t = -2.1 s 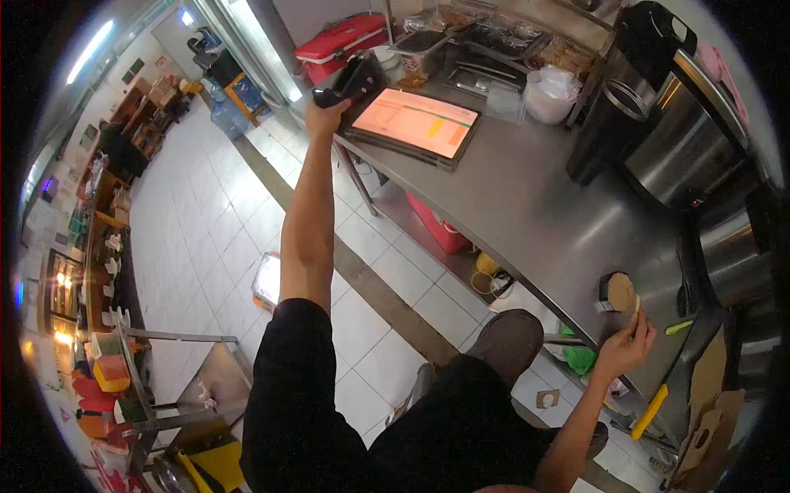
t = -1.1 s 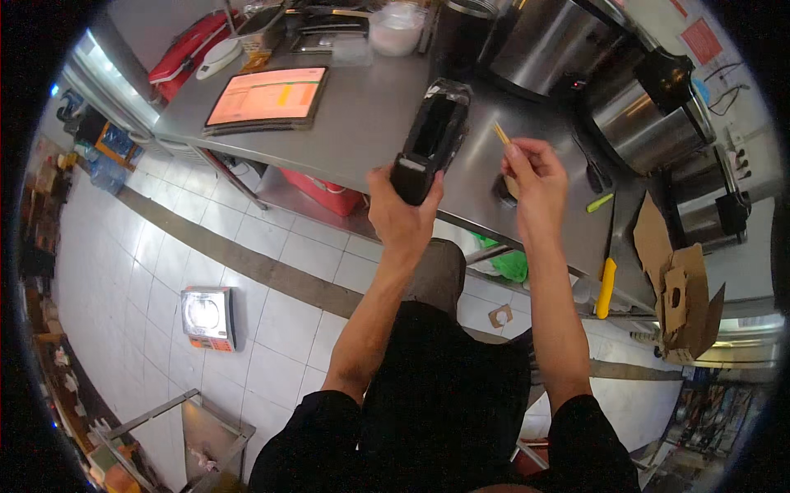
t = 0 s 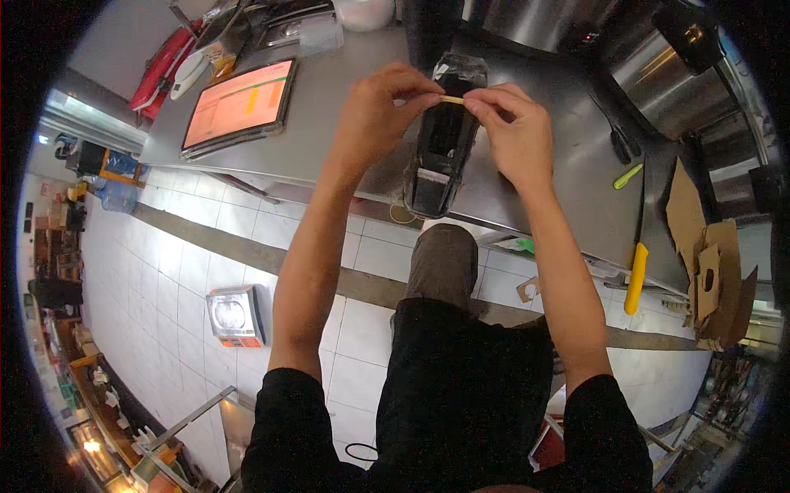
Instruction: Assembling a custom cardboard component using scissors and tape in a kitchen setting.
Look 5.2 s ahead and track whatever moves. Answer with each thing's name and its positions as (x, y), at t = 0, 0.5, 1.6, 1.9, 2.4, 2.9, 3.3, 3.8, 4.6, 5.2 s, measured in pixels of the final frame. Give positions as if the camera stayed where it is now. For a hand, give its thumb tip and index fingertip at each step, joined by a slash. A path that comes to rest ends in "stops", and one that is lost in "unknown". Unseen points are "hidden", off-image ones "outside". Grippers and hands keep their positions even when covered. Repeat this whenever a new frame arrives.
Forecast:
bundle of small wooden sticks: (453, 100) (456, 105) (469, 104) (557, 194) (608, 315) (602, 366) (604, 383) (600, 321) (593, 193) (597, 192)
black tape roll with cardboard faces: (532, 169) (532, 169) (532, 169) (532, 169) (532, 169) (532, 169) (532, 169) (532, 169) (520, 152) (526, 159)
left hand: (434, 98)/(435, 88) (434, 98)/(432, 92) (437, 86)/(433, 88) (482, 147)/(479, 144) (554, 256)/(560, 234) (555, 292)/(554, 292) (555, 311)/(560, 305) (550, 260)/(560, 258) (518, 173)/(528, 146) (521, 180)/(532, 153)
right hand: (475, 102)/(473, 96) (476, 111)/(470, 99) (471, 104)/(471, 99) (537, 160)/(528, 138) (566, 270)/(552, 251) (534, 336)/(567, 276) (535, 349)/(566, 295) (551, 289)/(574, 258) (578, 182)/(577, 177) (581, 194)/(582, 186)

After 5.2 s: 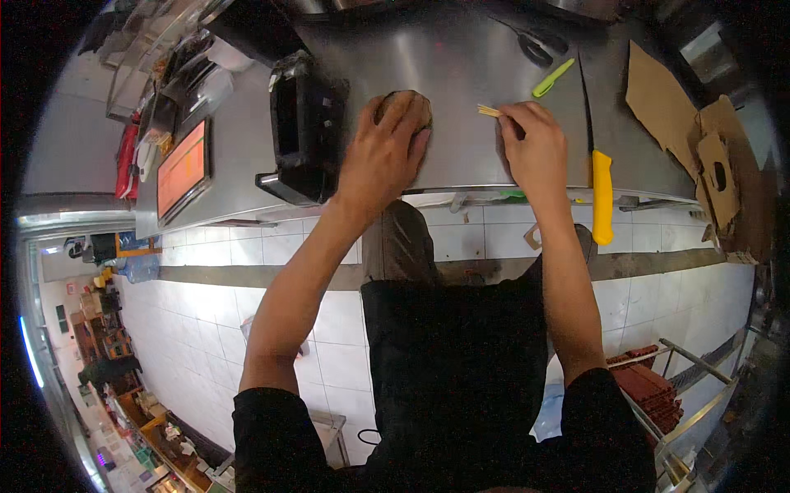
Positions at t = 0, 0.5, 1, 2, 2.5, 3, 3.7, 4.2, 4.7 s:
black tape roll with cardboard faces: (407, 112) (404, 120) (407, 114) (402, 110) (402, 110) (402, 110) (402, 110) (419, 108) (450, 107)
black-handled scissors: (533, 42) (533, 42) (513, 31) (459, 165) (383, 57) (386, 67) (378, 73) (380, 82) (424, 69)
left hand: (424, 133)/(423, 101) (419, 137)/(406, 102) (432, 130)/(411, 84) (402, 148)/(412, 156) (360, 38)/(360, 65) (336, 47)/(336, 72) (338, 67)/(292, 47) (424, 126)/(397, 103) (466, 122)/(437, 96)
right hand: (507, 121)/(506, 111) (508, 94)/(513, 81) (525, 43)/(536, 31) (530, 184)/(546, 151) (421, 0)/outside (394, 11)/(428, 6) (395, 35)/(401, 31) (404, 48)/(420, 45) (457, 36)/(472, 41)

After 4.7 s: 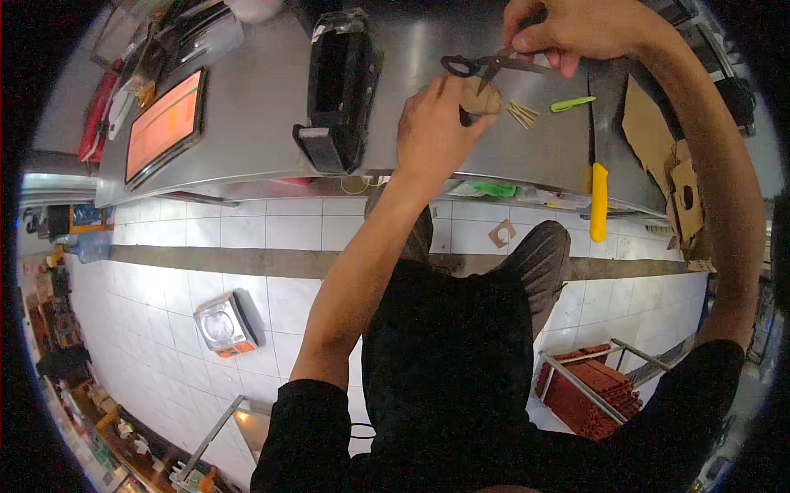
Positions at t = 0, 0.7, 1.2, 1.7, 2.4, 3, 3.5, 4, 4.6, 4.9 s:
black tape roll with cardboard faces: (479, 101) (471, 121) (473, 125) (476, 121) (417, 126) (436, 153) (427, 160) (418, 164) (402, 171) (327, 165)
black-handled scissors: (496, 63) (496, 97) (469, 66) (489, 95) (548, 250) (546, 292) (522, 287) (506, 288) (489, 290) (539, 268)
left hand: (490, 118)/(468, 88) (475, 148)/(459, 124) (474, 154)/(462, 131) (477, 147)/(460, 115) (428, 144)/(416, 121) (432, 174)/(417, 152) (420, 182)/(403, 153) (409, 187)/(396, 166) (399, 194)/(385, 172) (338, 177)/(321, 167)
right hand: (536, 45)/(537, 52) (537, 93)/(544, 92) (529, 76)/(559, 88) (528, 99)/(523, 85) (544, 251)/(547, 210) (511, 290)/(512, 235) (518, 279)/(482, 242) (507, 277)/(474, 250) (491, 272)/(456, 257) (523, 268)/(505, 233)

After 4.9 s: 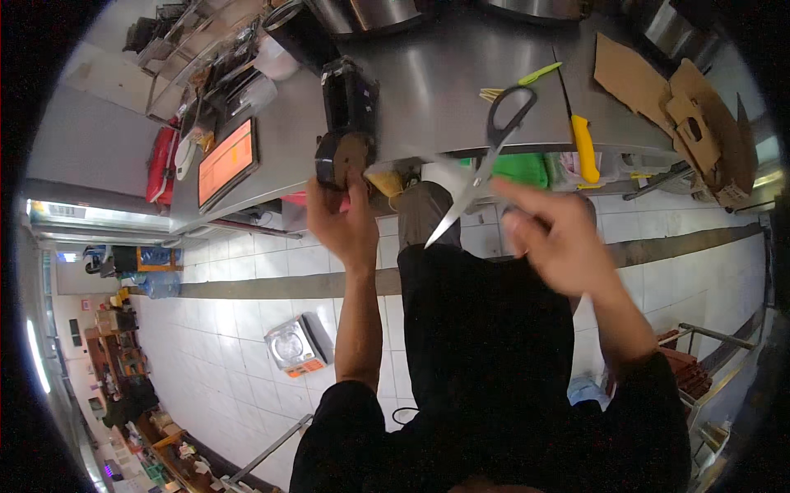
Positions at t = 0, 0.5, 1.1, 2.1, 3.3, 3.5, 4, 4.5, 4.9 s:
bundle of small wooden sticks: (491, 94) (491, 94) (483, 98) (457, 167) (465, 177) (456, 183) hidden hidden hidden
black tape roll with cardboard faces: (343, 159) (426, 202) (446, 209) (450, 157) (443, 167) (438, 171) (439, 166) (431, 160) (419, 164)
black-handled scissors: (481, 176) (446, 65) stops
left hand: (355, 169)/(342, 164) (419, 215)/(421, 201) (444, 217)/(444, 207) (451, 170)/(452, 162) (455, 190)/(448, 186) (448, 190)/(446, 189) (456, 196)/(436, 179) (443, 190)/(426, 174) (437, 190)/(425, 184)
right hand: (507, 206)/(488, 184) (467, 64)/(475, 61) (495, 99)/(495, 95) (482, 184)/(466, 158) (475, 194)/(465, 167) (476, 204)/(467, 172) (475, 206)/(472, 183) (457, 182)/(455, 169) (462, 188)/(454, 170)

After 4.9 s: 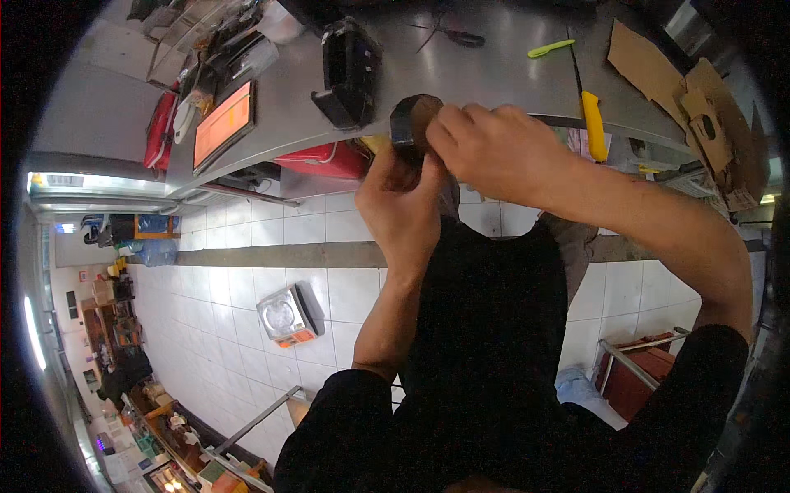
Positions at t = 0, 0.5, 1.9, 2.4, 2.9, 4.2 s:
black tape roll with cardboard faces: (416, 124) (422, 130) (426, 133) (434, 176) (430, 210) (455, 221)
left hand: (433, 152)/(422, 146) (431, 156)/(410, 133) (440, 159)/(420, 139) (442, 196)/(433, 188) (439, 226)/(432, 219) (434, 218)/(450, 215)
right hand: (460, 152)/(452, 133) (446, 140)/(436, 138) (447, 141)/(444, 140) (468, 193)/(457, 178) (455, 225)/(448, 214) (475, 230)/(466, 224)

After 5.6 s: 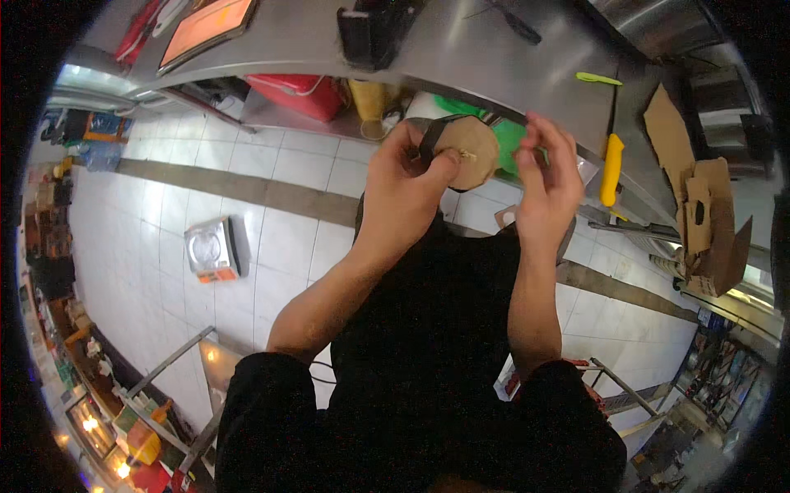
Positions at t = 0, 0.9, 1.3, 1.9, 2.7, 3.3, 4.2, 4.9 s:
bundle of small wooden sticks: (468, 154) (493, 114) (495, 125) (520, 125) (538, 123) (537, 128) (504, 155) (521, 180)
black tape roll with cardboard faces: (460, 153) (494, 116) (493, 127) (512, 133) (531, 131) (527, 131) (488, 138) (497, 168)
yellow-handled knife: (614, 143) (614, 143) (610, 136) (599, 143) (636, 185) (580, 182) (632, 127) (662, 156)
left hand: (452, 153)/(444, 150) (481, 110)/(484, 96) (483, 118)/(484, 111) (493, 128)/(502, 123) (509, 142)/(513, 128) (517, 147)/(517, 123) (457, 132)/(500, 122) (478, 167)/(484, 145)
right hand: (505, 160)/(505, 135) (499, 140)/(504, 110) (604, 147)/(627, 143) (608, 212)/(626, 178) (587, 256)/(607, 215) (572, 254)/(592, 213) (624, 144)/(633, 133) (530, 192)/(525, 172)

